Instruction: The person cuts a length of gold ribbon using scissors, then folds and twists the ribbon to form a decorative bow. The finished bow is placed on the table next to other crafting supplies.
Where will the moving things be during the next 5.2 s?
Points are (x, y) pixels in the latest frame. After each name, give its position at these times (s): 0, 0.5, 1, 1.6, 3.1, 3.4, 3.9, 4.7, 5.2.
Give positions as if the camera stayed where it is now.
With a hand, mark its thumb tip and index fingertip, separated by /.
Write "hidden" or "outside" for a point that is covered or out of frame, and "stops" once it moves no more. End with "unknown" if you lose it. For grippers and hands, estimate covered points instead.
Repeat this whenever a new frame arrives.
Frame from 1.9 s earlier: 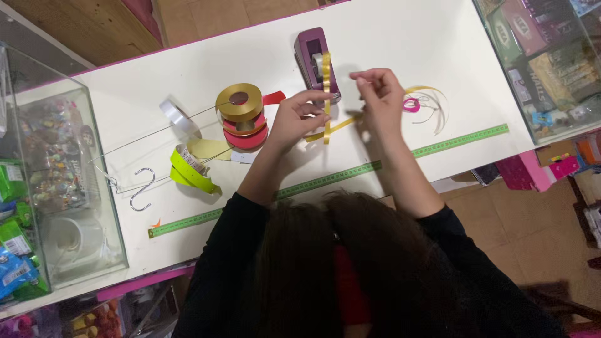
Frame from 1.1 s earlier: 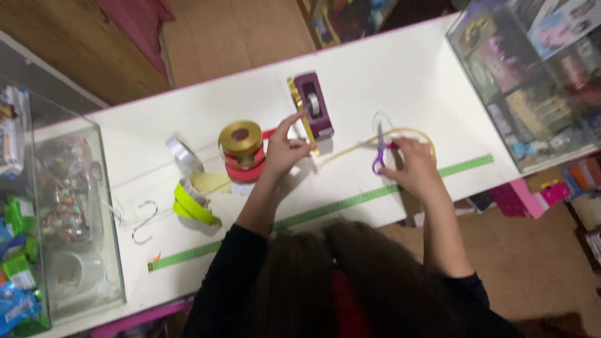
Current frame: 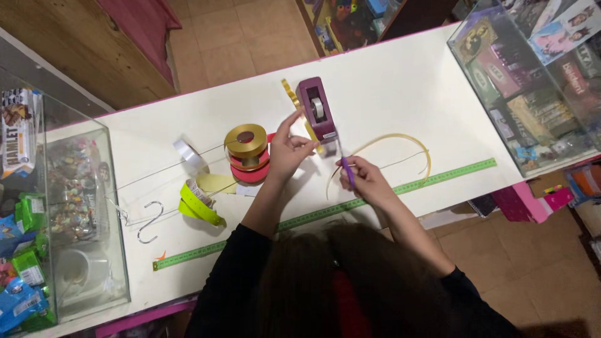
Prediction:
gold ribbon bow with tails: (301, 111) (289, 106) (290, 105) (291, 105) (293, 106) (294, 106) stops
purple and pink scissors: (346, 164) (332, 167) stops
left hand: (316, 144)/(300, 109) (310, 136)/(289, 106) (308, 135)/(289, 105) (310, 135)/(288, 105) (309, 139)/(291, 105) (311, 140)/(292, 104) (311, 140)/(292, 106) (313, 142)/(290, 102) (315, 145)/(294, 106)
right hand: (343, 170)/(340, 162) (332, 176)/(327, 172) stops

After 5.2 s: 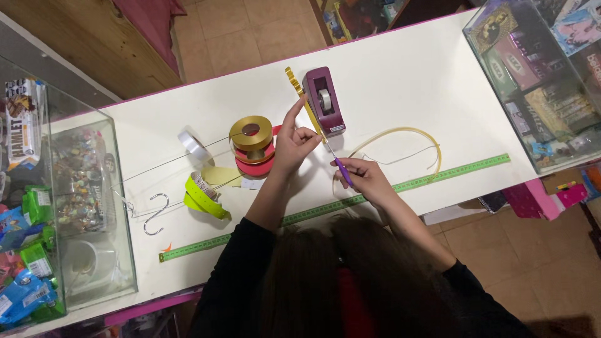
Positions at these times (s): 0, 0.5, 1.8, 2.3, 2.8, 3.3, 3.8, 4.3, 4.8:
gold ribbon bow with tails: (304, 100) (308, 99) (324, 106) (325, 107) (327, 108) (332, 110) stops
purple and pink scissors: (337, 161) (338, 161) (343, 158) (343, 156) (343, 156) (345, 156) stops
left hand: (321, 138)/(300, 97) (324, 138)/(302, 94) (337, 148)/(322, 103) (337, 148)/(324, 104) (337, 152)/(326, 111) (341, 155)/(331, 111) stops
right hand: (337, 172)/(332, 164) (335, 173)/(331, 166) (339, 166)/(335, 162) (339, 166)/(336, 162) (338, 164)/(335, 161) stops

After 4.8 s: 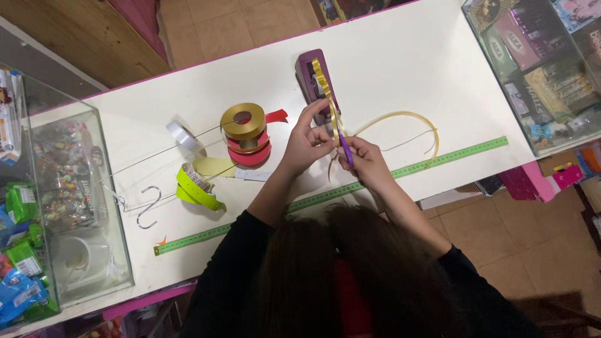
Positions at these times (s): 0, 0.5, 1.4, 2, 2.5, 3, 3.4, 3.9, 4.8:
gold ribbon bow with tails: (328, 96) (329, 98) (315, 105) (316, 107) (317, 106) (321, 107) (315, 110) (313, 112) (270, 101)
purple and pink scissors: (343, 141) (343, 140) (334, 148) (335, 147) (336, 148) (337, 146) (334, 148) (333, 149) (331, 158)
left hand: (335, 144)/(325, 100) (336, 145)/(329, 100) (321, 122)/(320, 125) (325, 127)/(322, 128) (327, 128)/(325, 128) (328, 127)/(327, 127) (317, 120)/(317, 119) (317, 122)/(316, 121) (274, 107)/(274, 110)
right hand: (336, 148)/(333, 143) (336, 148)/(334, 143) (331, 157)/(327, 149) (331, 157)/(327, 149) (332, 156)/(327, 150) (333, 155)/(329, 147) (330, 157)/(325, 149) (329, 158)/(325, 150) (329, 167)/(324, 165)

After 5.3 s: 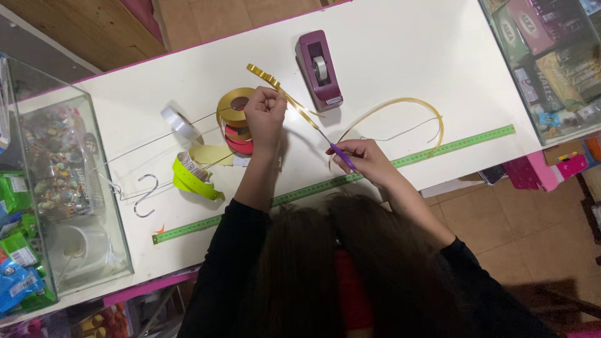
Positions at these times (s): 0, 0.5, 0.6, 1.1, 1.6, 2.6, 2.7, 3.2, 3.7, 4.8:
gold ribbon bow with tails: (279, 88) (281, 89) (282, 89) (282, 89) (282, 88) (290, 92) (289, 91) (290, 92) (295, 92) (301, 96)
left hand: (282, 96)/(281, 97) (285, 95)/(284, 99) (286, 95)/(285, 99) (285, 96)/(284, 99) (285, 95)/(284, 97) (292, 98)/(292, 100) (292, 98)/(291, 100) (292, 99)/(292, 101) (296, 101)/(296, 103) (302, 104)/(301, 105)

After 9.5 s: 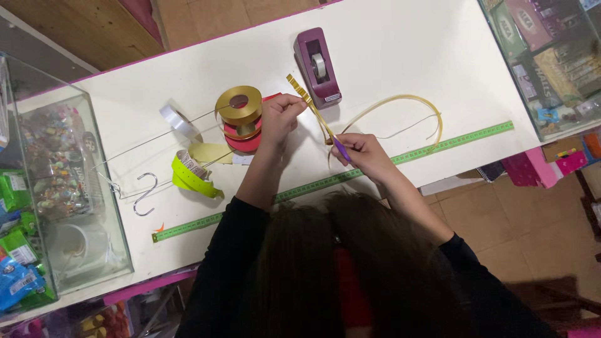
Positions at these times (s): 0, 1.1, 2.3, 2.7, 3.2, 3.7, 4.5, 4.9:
gold ribbon bow with tails: (307, 99) (306, 100) (321, 115) (328, 122) (327, 121) (349, 130) (337, 99) (329, 107)
purple and pink scissors: (335, 140) (337, 141) (350, 121) (343, 121) (337, 130) (354, 134) (344, 108) (336, 120)
left hand: (306, 103)/(305, 103) (305, 103)/(304, 102) (323, 116)/(329, 111) (330, 127)/(327, 128) (328, 128)/(322, 130) (339, 136)/(333, 133) (337, 118)/(326, 108) (338, 120)/(329, 105)
right hand: (330, 150)/(326, 143) (331, 149)/(326, 141) (345, 147)/(352, 125) (341, 142)/(340, 117) (347, 138)/(329, 133) (351, 119)/(336, 124) (359, 100)/(341, 98) (349, 107)/(335, 97)

